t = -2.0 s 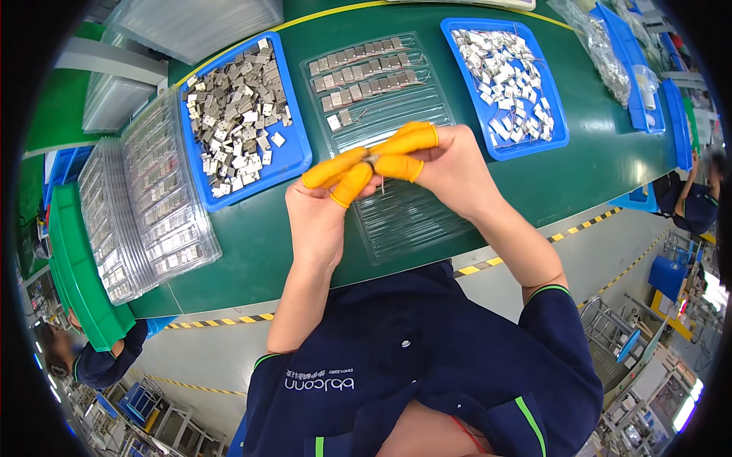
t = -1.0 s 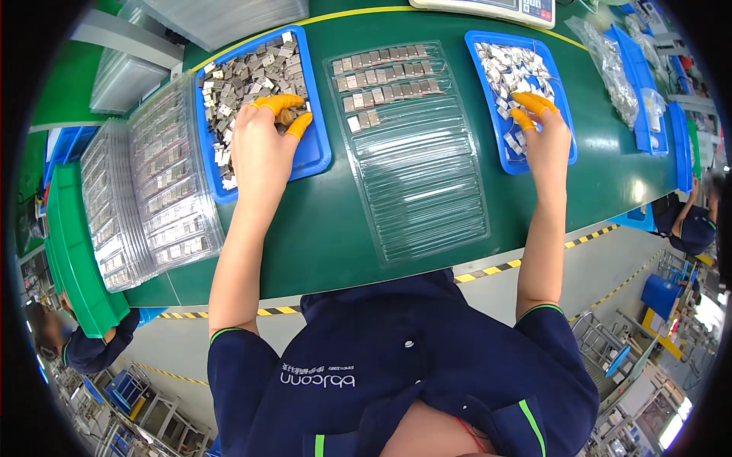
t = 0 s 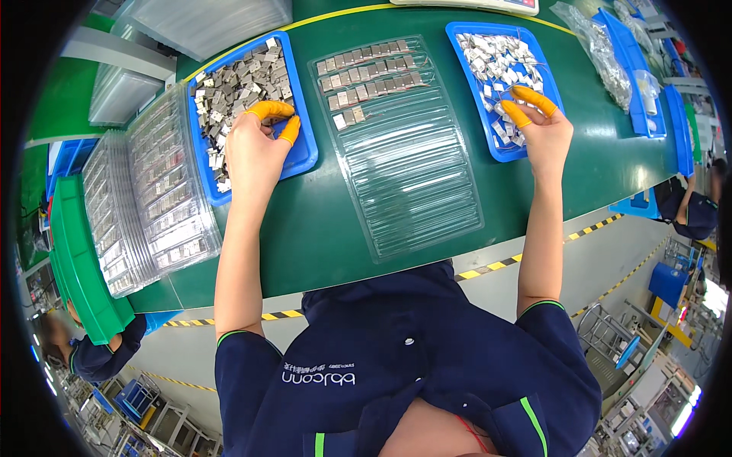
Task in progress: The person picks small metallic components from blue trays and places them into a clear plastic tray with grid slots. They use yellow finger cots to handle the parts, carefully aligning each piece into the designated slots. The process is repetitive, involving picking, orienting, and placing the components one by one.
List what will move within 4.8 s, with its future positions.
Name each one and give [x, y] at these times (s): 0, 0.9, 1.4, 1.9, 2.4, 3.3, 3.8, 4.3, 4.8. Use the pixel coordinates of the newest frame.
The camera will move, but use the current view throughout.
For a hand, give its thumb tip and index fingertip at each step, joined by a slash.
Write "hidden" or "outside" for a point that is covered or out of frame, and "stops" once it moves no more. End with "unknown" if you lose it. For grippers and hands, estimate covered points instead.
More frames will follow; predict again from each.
small metal shell: hidden hidden [278, 112] [347, 147] [369, 150] [382, 174] [369, 112] stops
white insert with wire: hidden hidden [515, 82] [415, 132] [385, 149] [387, 175] hidden hidden hidden
left hand: [293, 123]/[282, 112] [291, 126]/[282, 109] [274, 118]/[269, 106] [345, 159]/[335, 137] [364, 164]/[354, 142] [376, 188]/[373, 167] [260, 175]/[247, 153] [289, 144]/[276, 129] [267, 143]/[261, 128]
right hand: [510, 105]/[515, 91] [495, 106]/[504, 90] [514, 91]/[525, 84] [425, 134]/[416, 115] [402, 154]/[396, 138] [394, 181]/[390, 166] [387, 117]/[383, 107] [506, 102]/[509, 87] [488, 106]/[485, 87]

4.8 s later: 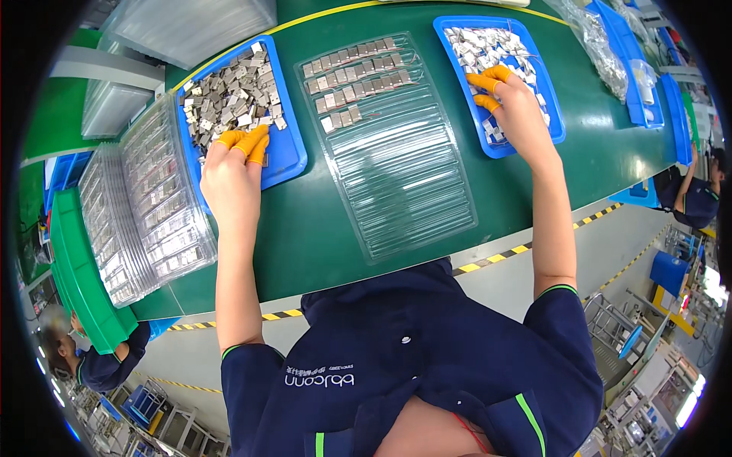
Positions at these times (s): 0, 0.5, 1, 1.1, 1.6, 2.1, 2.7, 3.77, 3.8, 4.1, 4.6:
small metal shell: hidden [254, 131] [362, 142] [370, 148] [369, 167] [381, 183] [368, 110] stops
small metal shell: hidden hidden hidden hidden hidden hidden hidden hidden hidden [284, 139] [326, 151]
white insert with wire: hidden [481, 89] [393, 130] [381, 136] [383, 166] [387, 183] hidden hidden hidden hidden hidden
left hand: [259, 147]/[252, 132] [251, 140]/[240, 127] [359, 159]/[351, 131] [366, 164]/[357, 136] [361, 178]/[350, 149] [371, 194]/[370, 171] [364, 163]/[347, 125] [255, 154]/[247, 138] [254, 154]/[246, 138] [282, 151]/[271, 135] [323, 165]/[310, 144]
right hand: [481, 101]/[478, 81] [488, 94]/[490, 81] [407, 140]/[410, 120] [398, 143]/[401, 121] [396, 172]/[391, 149] [387, 188]/[379, 169] [391, 112]/[382, 103] [492, 94]/[503, 85] [493, 92]/[504, 85] [509, 73]/[513, 65] [513, 74]/[521, 66]

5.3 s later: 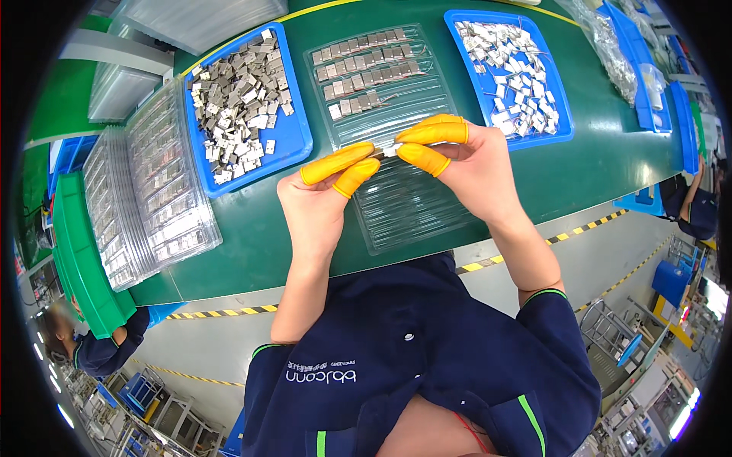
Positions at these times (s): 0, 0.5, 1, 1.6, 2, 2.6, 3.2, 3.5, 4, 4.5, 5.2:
small metal shell: [376, 154] [399, 177] [396, 89] [382, 95] stops
small metal shell: hidden hidden hidden hidden hidden hidden [325, 136] [373, 141] [370, 167] [384, 188] [385, 151]
white insert with wire: [390, 150] [406, 177] hidden hidden hidden hidden hidden hidden hidden hidden hidden
white insert with wire: hidden hidden hidden hidden hidden hidden [485, 83] [394, 129] [382, 166] [396, 191] hidden
left hand: [371, 169]/[364, 146] [386, 185]/[390, 164] [365, 139]/[357, 105] [369, 146]/[365, 110] [253, 136]/[246, 118] [253, 127]/[241, 119] [320, 152]/[314, 137] [364, 159]/[361, 139] [359, 180]/[359, 165] [374, 199]/[377, 182] [381, 158]/[386, 160]
right hand: [408, 152]/[404, 137] [406, 181]/[396, 160] [410, 96]/[414, 81] [401, 103]/[397, 90] [498, 92]/[503, 73] [498, 90]/[507, 79] [488, 91]/[491, 79] [404, 139]/[405, 119] [388, 176]/[388, 156] [393, 199]/[380, 169] [391, 164]/[390, 129]

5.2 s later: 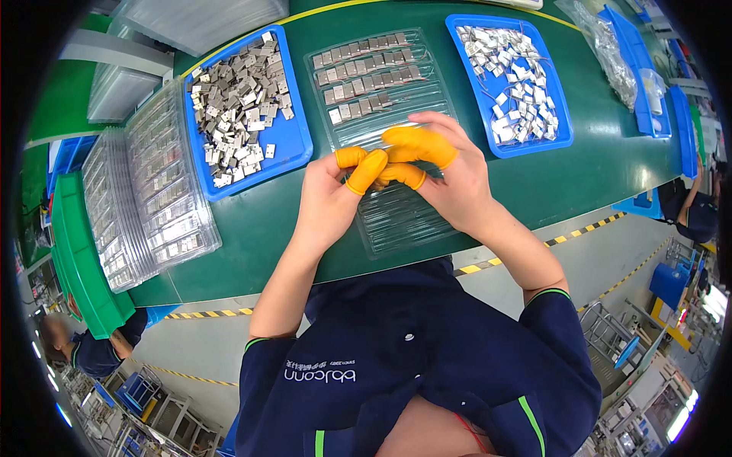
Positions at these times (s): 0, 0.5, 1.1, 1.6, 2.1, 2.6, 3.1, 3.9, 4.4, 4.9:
small metal shell: [385, 157] [369, 151] [375, 109] [382, 104] [388, 99] [395, 94] stops
small metal shell: hidden hidden hidden hidden hidden hidden hidden [310, 121] [370, 143] [401, 175]
white insert with wire: hidden hidden hidden hidden hidden hidden [520, 74] [409, 117] [381, 137] [406, 176]
left hand: [381, 164]/[386, 165] [364, 156]/[367, 160] [369, 108]/[369, 105] [393, 150]/[389, 101] [394, 146]/[390, 98] [238, 147]/[226, 134] [273, 152]/[262, 140] [301, 128]/[299, 108] [359, 156]/[355, 136] [384, 181]/[387, 165]
right hand: [392, 170]/[391, 136] [407, 145]/[392, 120] [413, 104]/[411, 93] [418, 102]/[414, 96] [475, 77]/[465, 61] [501, 106]/[512, 101] [528, 88]/[530, 72] [424, 123]/[421, 103] [397, 145]/[392, 124] [406, 184]/[393, 160]

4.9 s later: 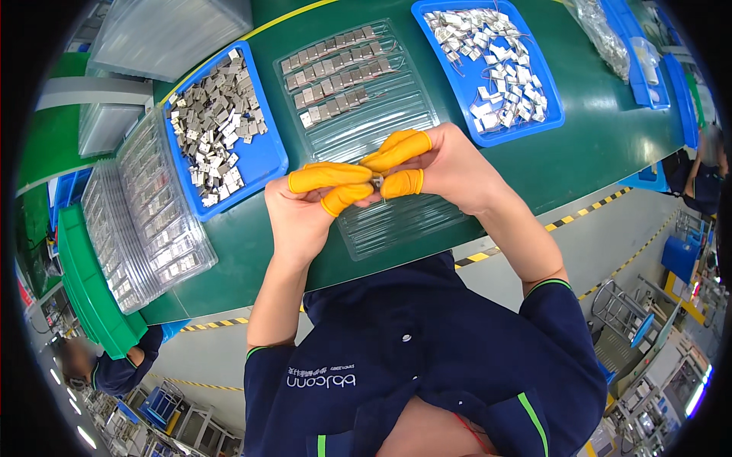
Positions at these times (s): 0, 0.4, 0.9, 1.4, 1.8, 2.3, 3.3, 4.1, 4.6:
small metal shell: [375, 179] [368, 151] [359, 120] [381, 88] [381, 87] [378, 89] [371, 91] stops
left hand: [358, 188]/[360, 170] [350, 155]/[363, 159] [347, 143]/[339, 123] [353, 149]/[324, 132] [351, 148]/[314, 117] [352, 149]/[317, 115] [211, 162]/[205, 148] [229, 148]/[218, 138] [214, 138]/[209, 129]
right hand: [380, 188]/[366, 164] [380, 162]/[367, 135] [395, 118]/[385, 107] [397, 93]/[390, 82] [397, 96]/[388, 78] [406, 106]/[377, 92] [418, 106]/[398, 90] [471, 73]/[465, 50] [482, 72]/[490, 51]

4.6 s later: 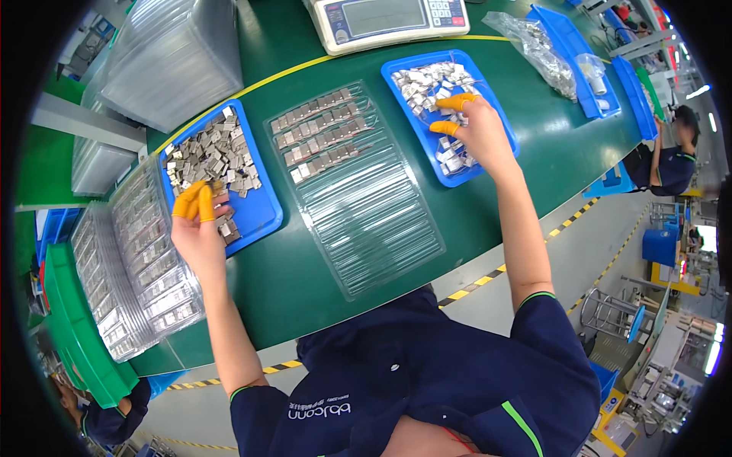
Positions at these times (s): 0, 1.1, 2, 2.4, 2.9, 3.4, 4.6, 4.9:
small metal shell: [212, 186] [331, 208] [359, 237] [359, 224] [359, 145] stops
small metal shell: hidden hidden hidden hidden hidden hidden [220, 173] [334, 209]
white insert with wire: hidden [370, 184] [373, 240] [366, 223] hidden hidden hidden hidden
white insert with wire: hidden hidden hidden hidden hidden hidden [421, 144] [339, 204]
left hand: [210, 191]/[205, 182] [324, 222]/[313, 199] [352, 249]/[348, 229] [353, 232]/[351, 212] [285, 255]/[271, 228] [227, 214]/[215, 196] [231, 185]/[218, 167] [341, 222]/[328, 195]
right hand: [443, 121]/[449, 101] [380, 188]/[374, 170] [378, 256]/[360, 223] [367, 229]/[361, 218] [376, 143]/[373, 134] [453, 131]/[458, 114] [427, 147]/[426, 135] [349, 208]/[340, 191]

